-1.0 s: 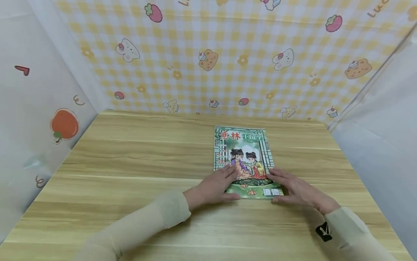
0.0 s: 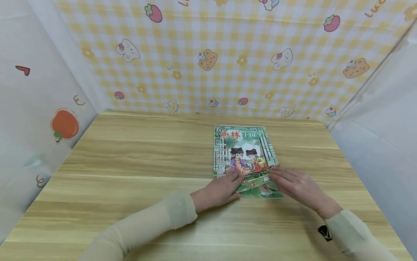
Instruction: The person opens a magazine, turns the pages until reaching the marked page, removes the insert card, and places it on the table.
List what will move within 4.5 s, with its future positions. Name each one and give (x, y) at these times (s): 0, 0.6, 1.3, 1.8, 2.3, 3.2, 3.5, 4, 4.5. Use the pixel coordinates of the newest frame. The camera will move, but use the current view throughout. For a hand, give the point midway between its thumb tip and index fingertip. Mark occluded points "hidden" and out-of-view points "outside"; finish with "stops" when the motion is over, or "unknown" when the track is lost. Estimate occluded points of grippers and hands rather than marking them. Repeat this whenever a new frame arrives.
illustrated magazine with green cover: (245, 160) (245, 160) (245, 160) (236, 158) (225, 158) (217, 159) stops
left hand: (241, 186) (242, 174) (229, 156) (221, 166) (218, 170) (211, 172) stops
right hand: (270, 181) (278, 170) (265, 186) stops

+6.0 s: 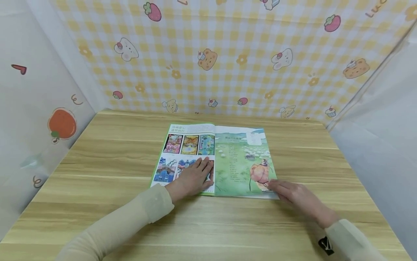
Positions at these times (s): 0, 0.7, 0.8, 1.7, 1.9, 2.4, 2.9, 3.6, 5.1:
left hand: (210, 174) (213, 173) (214, 173) (249, 184) (252, 183) (257, 176) (256, 172) (255, 165) (242, 181)
right hand: (271, 192) (273, 185) (273, 185) (274, 184) (274, 184) (277, 181) (278, 180) (267, 191) (267, 192)

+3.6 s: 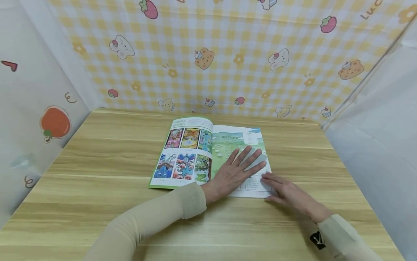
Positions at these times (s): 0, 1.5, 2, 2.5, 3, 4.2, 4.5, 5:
left hand: (251, 165) (239, 180) (214, 173) (206, 173) (204, 176) (205, 175) (208, 174) (237, 182)

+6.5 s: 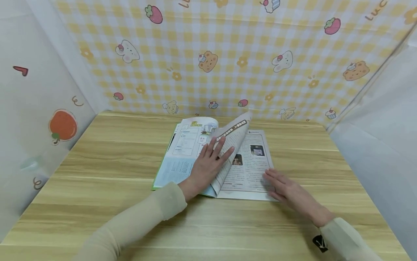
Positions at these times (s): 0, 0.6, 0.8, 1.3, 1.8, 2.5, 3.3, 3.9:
left hand: (221, 155) (210, 166) (210, 170) (206, 176) (209, 178) unknown

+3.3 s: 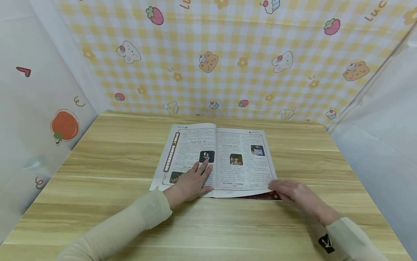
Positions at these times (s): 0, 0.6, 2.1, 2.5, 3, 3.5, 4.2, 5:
left hand: (210, 178) (211, 176) (259, 173) (246, 161) (220, 153) (208, 162) (211, 171) (211, 176)
right hand: (270, 191) (273, 185) (274, 177) (276, 175) (268, 185) (263, 192) stops

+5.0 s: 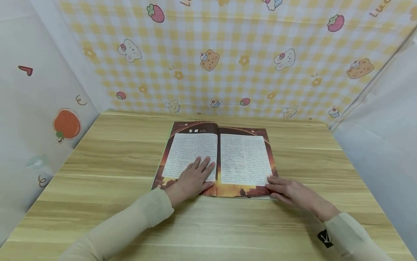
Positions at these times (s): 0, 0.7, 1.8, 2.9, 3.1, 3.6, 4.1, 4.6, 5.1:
left hand: (212, 175) (212, 175) (231, 176) (244, 163) (237, 157) (214, 155) (207, 164) (202, 172) (203, 174)
right hand: (267, 192) (271, 189) (272, 179) (276, 173) (273, 175) (268, 188) (266, 192) stops

